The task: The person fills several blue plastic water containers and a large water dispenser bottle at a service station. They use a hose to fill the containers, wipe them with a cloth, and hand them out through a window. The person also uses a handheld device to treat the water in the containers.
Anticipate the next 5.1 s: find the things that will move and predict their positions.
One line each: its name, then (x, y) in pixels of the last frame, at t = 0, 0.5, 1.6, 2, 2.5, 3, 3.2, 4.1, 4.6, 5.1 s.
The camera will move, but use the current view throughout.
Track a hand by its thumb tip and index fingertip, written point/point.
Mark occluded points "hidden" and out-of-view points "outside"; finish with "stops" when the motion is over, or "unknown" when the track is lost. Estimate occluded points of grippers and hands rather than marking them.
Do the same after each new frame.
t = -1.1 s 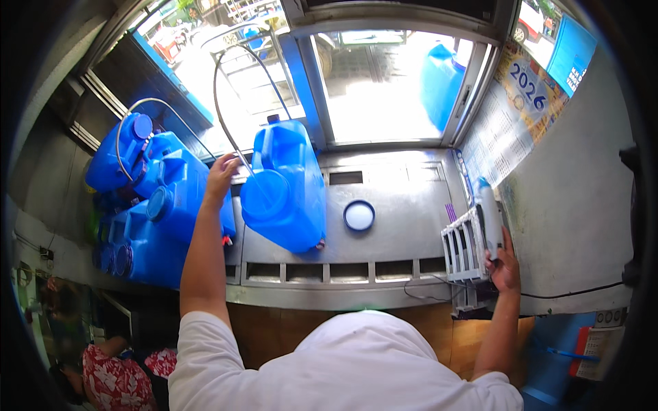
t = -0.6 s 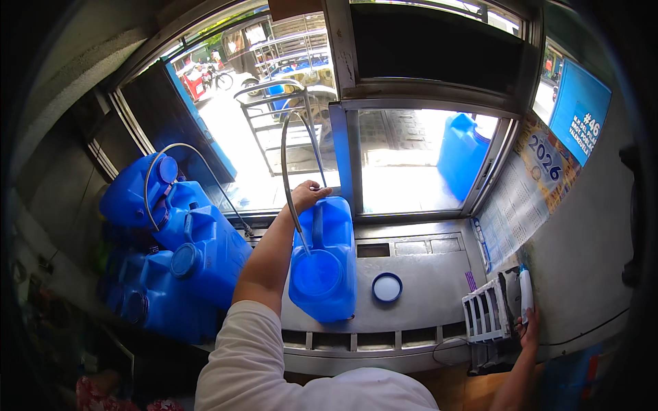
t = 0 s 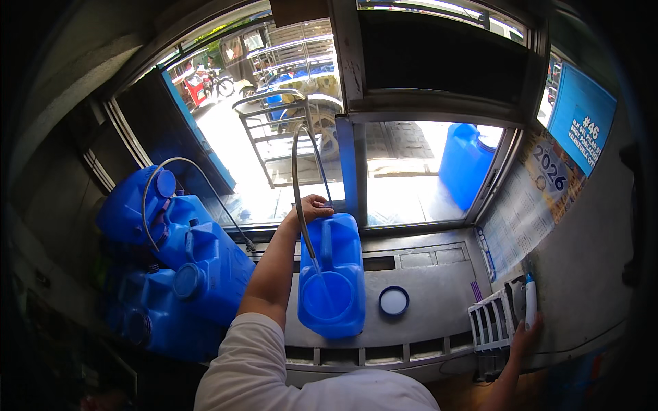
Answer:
left hand: (334, 211)/(329, 203) (325, 210)/(325, 201) (321, 209)/(322, 205) (340, 209)/(314, 208) (338, 207)/(323, 214) (328, 325)/(294, 279) (342, 322)/(285, 286) (349, 315)/(294, 291) (348, 317)/(295, 294) (352, 319)/(296, 296)
right hand: (525, 325)/(538, 314) (469, 370)/(481, 358) (458, 398)/(467, 388) (456, 392)/(464, 383) (442, 375)/(447, 365) (436, 317)/(435, 302) (459, 249)/(449, 223) (348, 279)/(353, 256) (314, 213)/(312, 203) (307, 211)/(306, 208)

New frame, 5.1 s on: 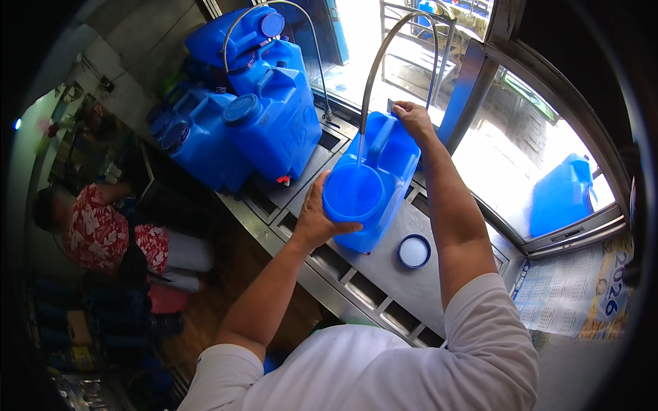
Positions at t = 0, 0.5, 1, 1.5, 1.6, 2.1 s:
capped blue water container with red tap: (276, 125) (276, 125) (278, 124) (280, 142) (280, 145) (284, 153)
left hand: (359, 229)/(325, 171) (283, 150)/(250, 117) (258, 119)/(248, 94) (242, 145)/(240, 116) (241, 150)/(240, 119) (247, 145)/(243, 118)
right hand: (392, 106)/(394, 105) (416, 246)/(421, 237) (363, 372)/(375, 369) (378, 352)/(390, 349) (378, 350)/(390, 347) (399, 359)/(420, 350)

